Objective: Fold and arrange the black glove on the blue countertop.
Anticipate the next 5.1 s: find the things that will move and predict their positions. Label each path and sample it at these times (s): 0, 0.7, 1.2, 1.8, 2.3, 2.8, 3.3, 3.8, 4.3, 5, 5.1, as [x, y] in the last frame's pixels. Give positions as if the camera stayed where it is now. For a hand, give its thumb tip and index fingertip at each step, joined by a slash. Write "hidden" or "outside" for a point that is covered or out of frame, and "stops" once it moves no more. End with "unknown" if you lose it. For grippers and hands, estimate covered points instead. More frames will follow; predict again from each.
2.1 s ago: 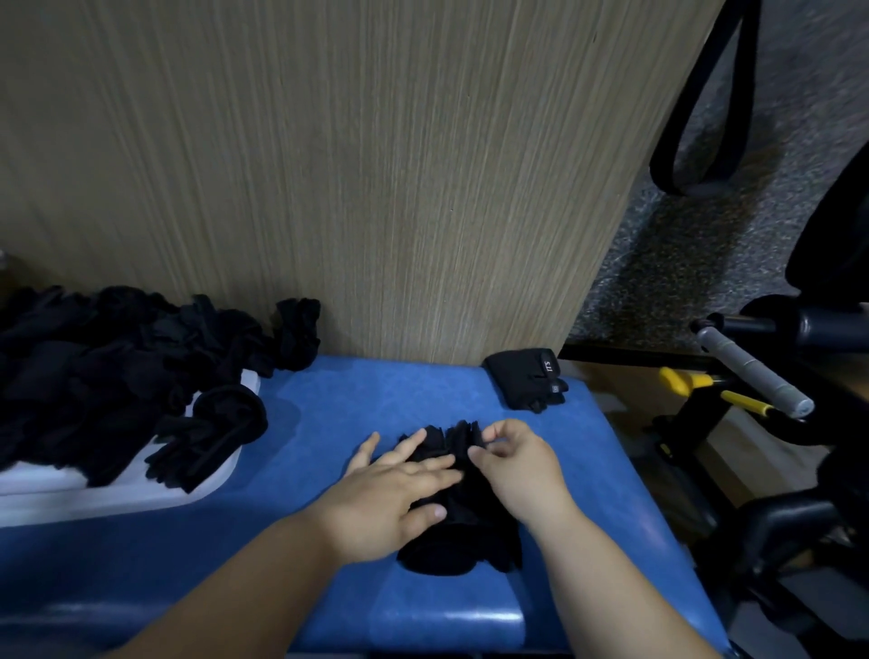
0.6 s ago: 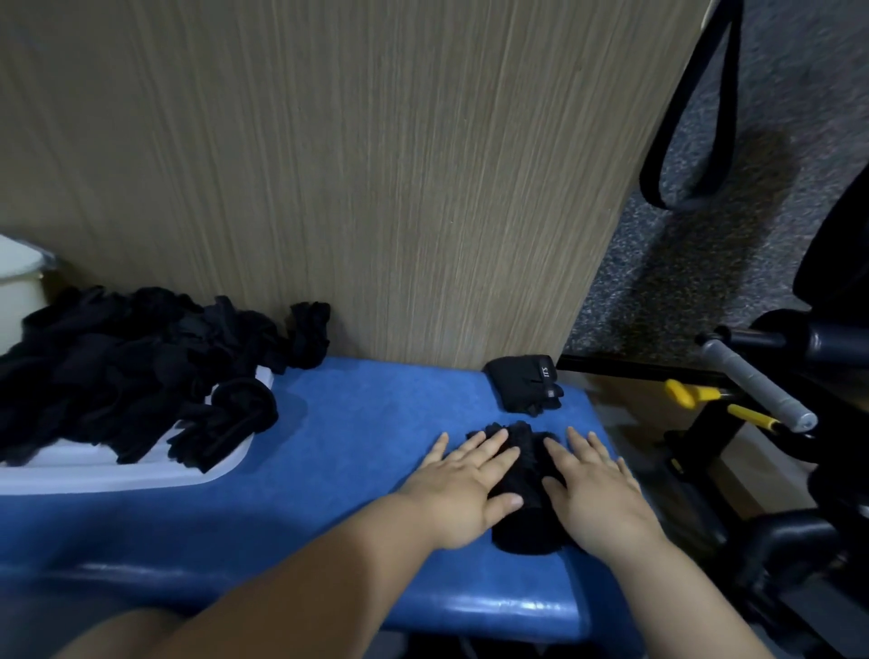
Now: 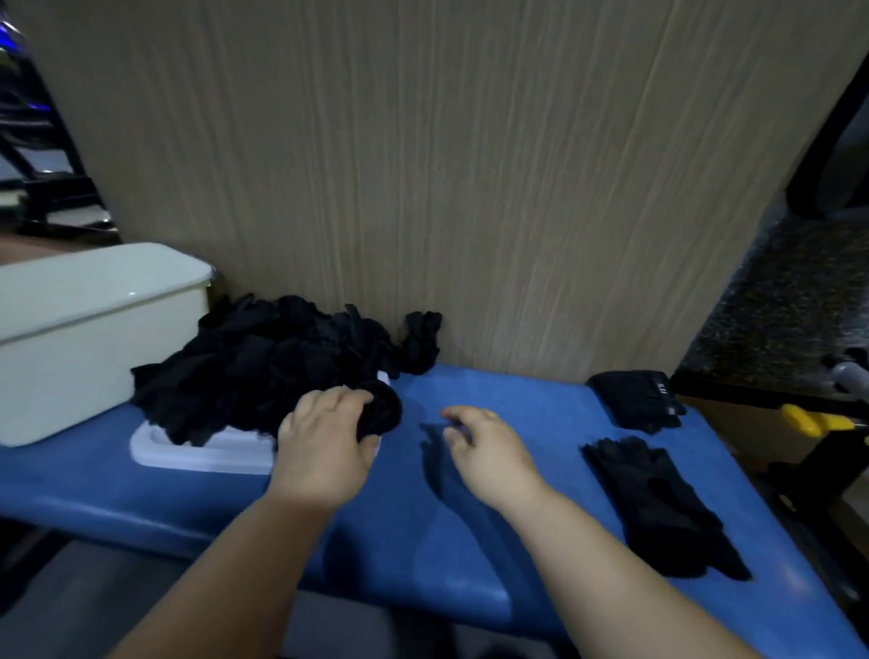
black fingerless glove: [376, 409] [392, 418] [424, 412] [482, 420] [502, 418] [509, 399] [530, 422] [517, 410] [491, 421] [497, 423] [503, 426]
left hand: [376, 425]/[369, 383] [380, 407]/[379, 392] [405, 369]/[409, 391] [478, 436]/[468, 415] [484, 443]/[482, 428] [495, 402]/[476, 411] [509, 421]/[484, 428] [492, 392]/[499, 423] [470, 414]/[483, 411] [482, 419]/[496, 398] [490, 424]/[506, 403]
right hand: [446, 426]/[441, 408] [390, 436]/[407, 427] [434, 437]/[416, 400] [484, 435]/[490, 413] [508, 445]/[531, 436] [517, 447]/[514, 403] [546, 421]/[562, 400] [524, 437]/[520, 404] [522, 418]/[534, 409] [515, 419]/[514, 412] [524, 421]/[524, 414]

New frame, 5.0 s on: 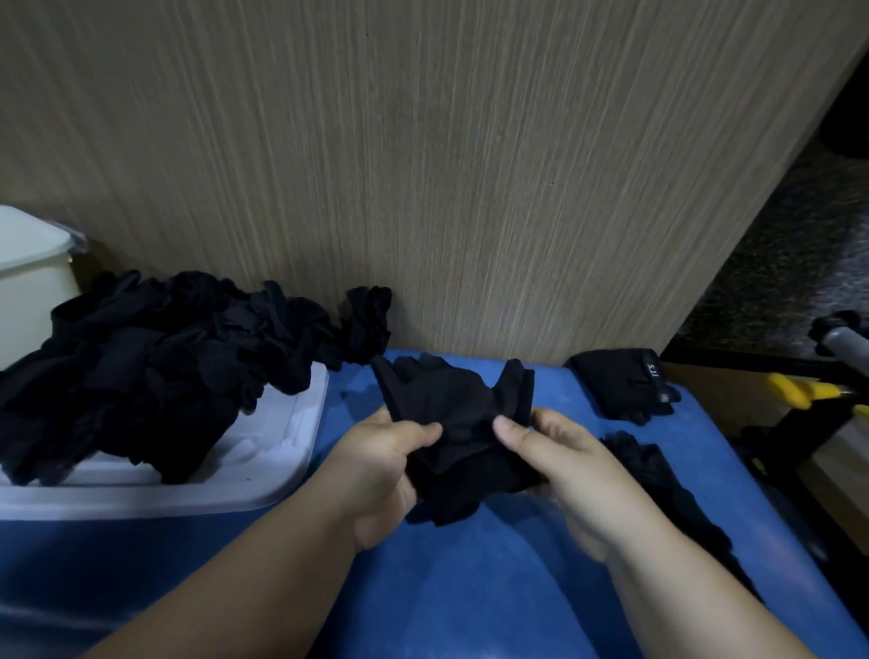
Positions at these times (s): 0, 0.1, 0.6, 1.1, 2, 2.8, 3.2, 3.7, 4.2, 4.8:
black fingerless glove: [668, 496] [668, 496] [668, 496] [668, 496] [641, 525] [562, 489] [528, 477] [528, 487] [517, 488] [513, 498]
black fingerless glove: [458, 435] [466, 438] [495, 484] [484, 485] [548, 512] [523, 534] [489, 522] [497, 567] stops
left hand: [439, 429]/[457, 399] [449, 436]/[470, 405] [477, 451]/[479, 413] [478, 503]/[492, 432] [508, 532]/[555, 498] [514, 473]/[511, 488] [473, 447]/[464, 472] [498, 435]/[497, 461] [480, 446]/[468, 416] [499, 490]/[512, 443]
right hand: [479, 434]/[479, 419] [493, 432]/[492, 420] [506, 444]/[545, 440] [499, 478]/[487, 458] [663, 523]/[699, 527] [591, 426]/[571, 430] [558, 467]/[573, 467] [534, 471]/[561, 456] [540, 486]/[524, 448] [519, 494]/[504, 433]

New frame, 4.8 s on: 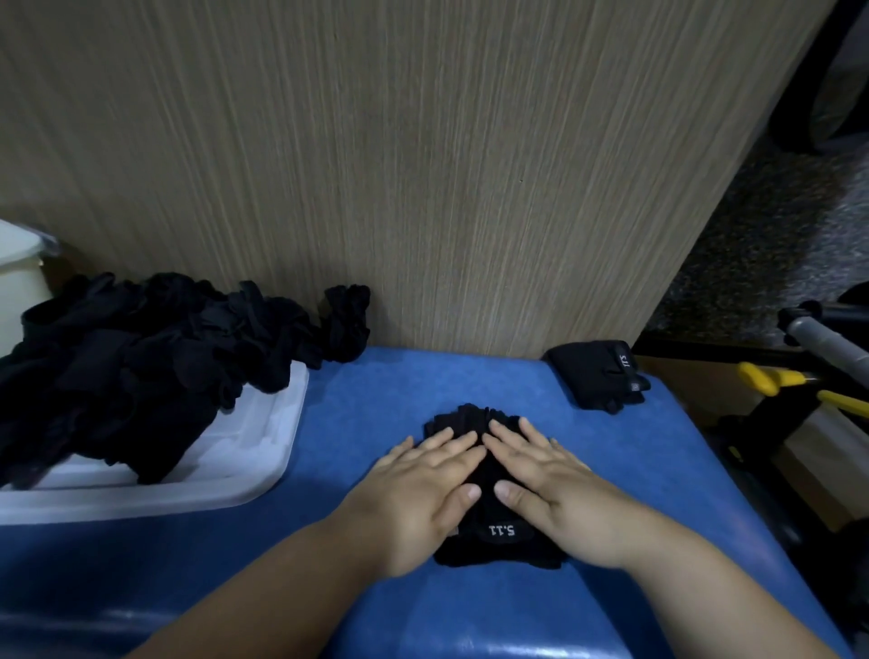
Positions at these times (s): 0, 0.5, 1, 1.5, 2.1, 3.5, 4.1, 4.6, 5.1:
black fingerless glove: [489, 486] [490, 478] [489, 477] [482, 449] [460, 463] [425, 487] [467, 431] [527, 382] [524, 370]
black fingerless glove: [462, 553] [462, 553] [473, 548] [479, 472] [457, 490] [426, 519] [470, 465] [528, 404] [530, 387]
left hand: [474, 478]/[487, 434] [426, 484]/[459, 430] [431, 503]/[480, 460] [439, 439]/[440, 437] [418, 435]/[406, 407] [398, 457]/[361, 487] [448, 409]/[448, 416] [518, 360]/[507, 373] [509, 354]/[487, 333]
right hand: [494, 482]/[480, 424] [554, 473]/[525, 421] [545, 526]/[503, 465] [506, 508]/[494, 456] [484, 444]/[510, 390] [451, 482]/[477, 440] [490, 426]/[493, 406] [553, 381]/[571, 351] [550, 391]/[566, 352]

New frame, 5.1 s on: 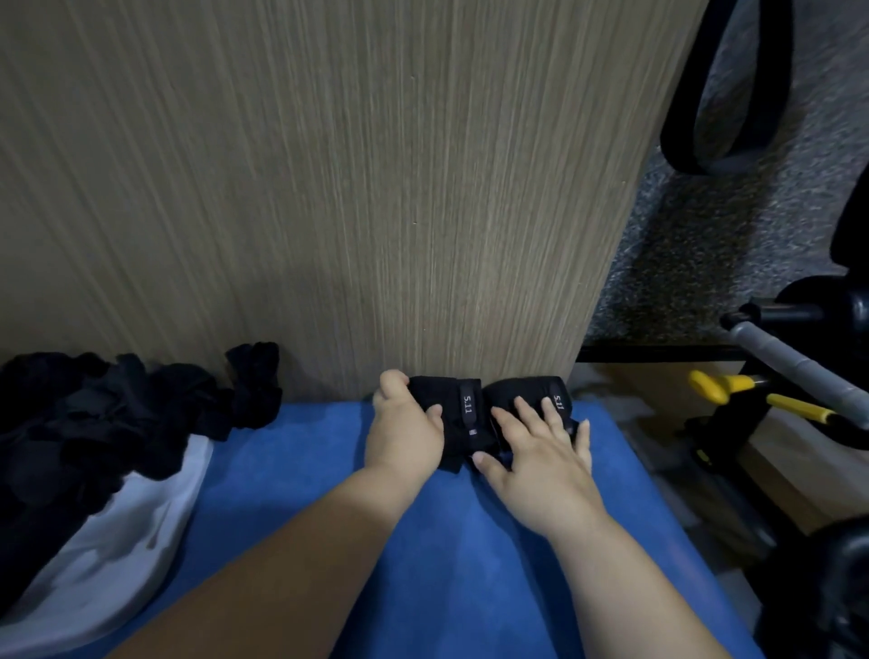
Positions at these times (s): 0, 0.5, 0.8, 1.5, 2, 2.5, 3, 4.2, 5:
black fingerless glove: [454, 417] [465, 415] stops
black fingerless glove: [254, 385] [254, 385] [254, 385] [254, 385] [254, 385] [254, 385] [256, 408] [330, 551] [300, 623]
left hand: [434, 403]/[409, 381] [470, 416]/[465, 380] [491, 424]/[482, 379] [503, 424]/[494, 381] [319, 459]/[304, 418] [193, 454]/[186, 418] [198, 447]/[192, 417] [291, 511]/[298, 529] [292, 529]/[318, 508]
right hand: [475, 443]/[494, 394] [491, 442]/[506, 391] [507, 439]/[512, 392] [511, 440]/[510, 394] [392, 466]/[369, 441] [260, 396]/[298, 388] [254, 420]/[260, 421] [346, 496]/[349, 500] [326, 539]/[319, 494]

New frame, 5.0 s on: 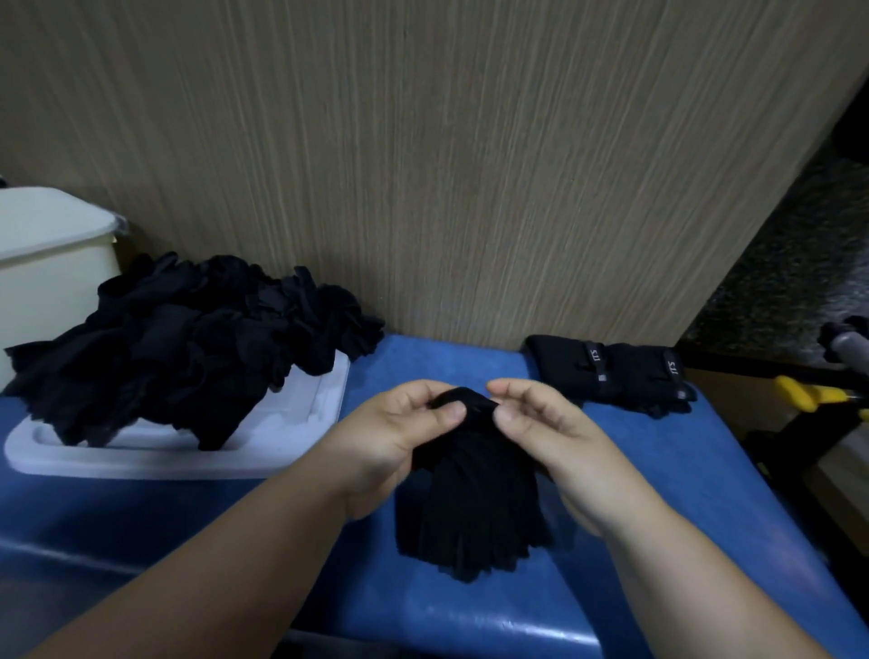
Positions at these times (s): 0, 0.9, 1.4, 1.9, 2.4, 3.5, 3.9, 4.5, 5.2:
black fingerless glove: [470, 482] [494, 491] [499, 472] [486, 478] [478, 469] [474, 424] [487, 451] [493, 454] [525, 470]
left hand: [471, 410]/[478, 404] [470, 424]/[485, 426] [470, 441]/[480, 374] [445, 439]/[478, 375] [468, 411]/[477, 426] [444, 383]/[449, 388] [456, 428]/[452, 419] [481, 473]/[485, 418] [502, 459]/[507, 439]
right hand: [498, 422]/[479, 393] [507, 442]/[475, 417] [542, 406]/[472, 413] [526, 429]/[498, 419] [511, 419]/[504, 401] [499, 470]/[504, 448] [514, 440]/[524, 444] [522, 430]/[545, 404] [545, 458]/[543, 418]

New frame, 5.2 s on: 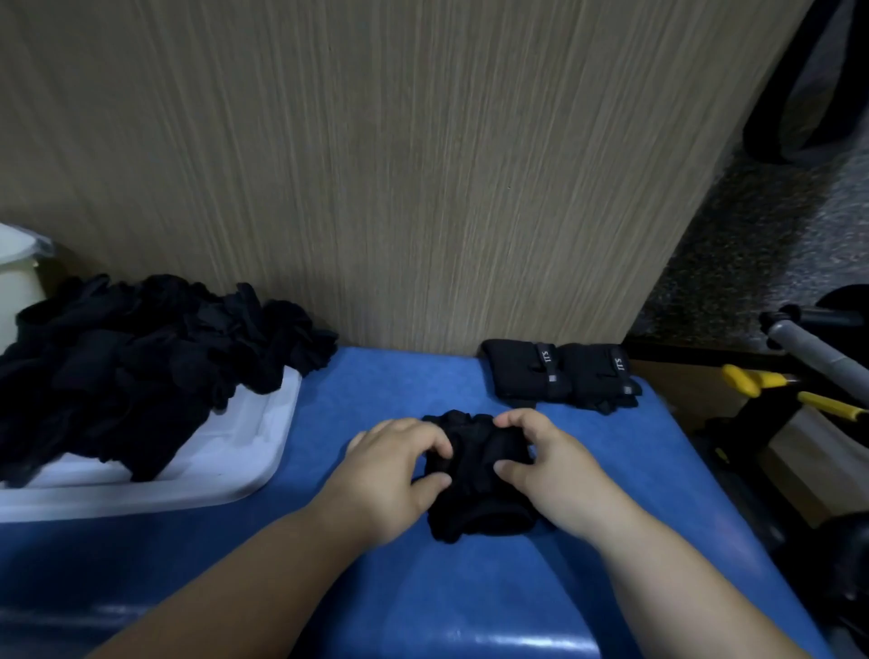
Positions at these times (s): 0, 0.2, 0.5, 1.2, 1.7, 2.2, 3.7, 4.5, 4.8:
black fingerless glove: [478, 476] [522, 480] [567, 488] [569, 486] [588, 473] stops
black fingerless glove: hidden hidden hidden hidden [258, 332] [258, 332] [426, 435] [423, 435] [424, 428]
left hand: [452, 467]/[457, 447] [495, 484]/[507, 452] [547, 493]/[553, 445] [534, 479]/[530, 432] [337, 414]/[335, 393] [218, 389]/[218, 367] [404, 452]/[405, 436] [417, 433]/[408, 426] [412, 423]/[392, 421]
right hand: [497, 462]/[492, 423] [539, 471]/[527, 428] [580, 463]/[575, 417] [581, 466]/[561, 421] [411, 446]/[393, 439] [267, 394]/[282, 370] [417, 464]/[444, 467] [446, 434]/[435, 402] [453, 454]/[430, 403]

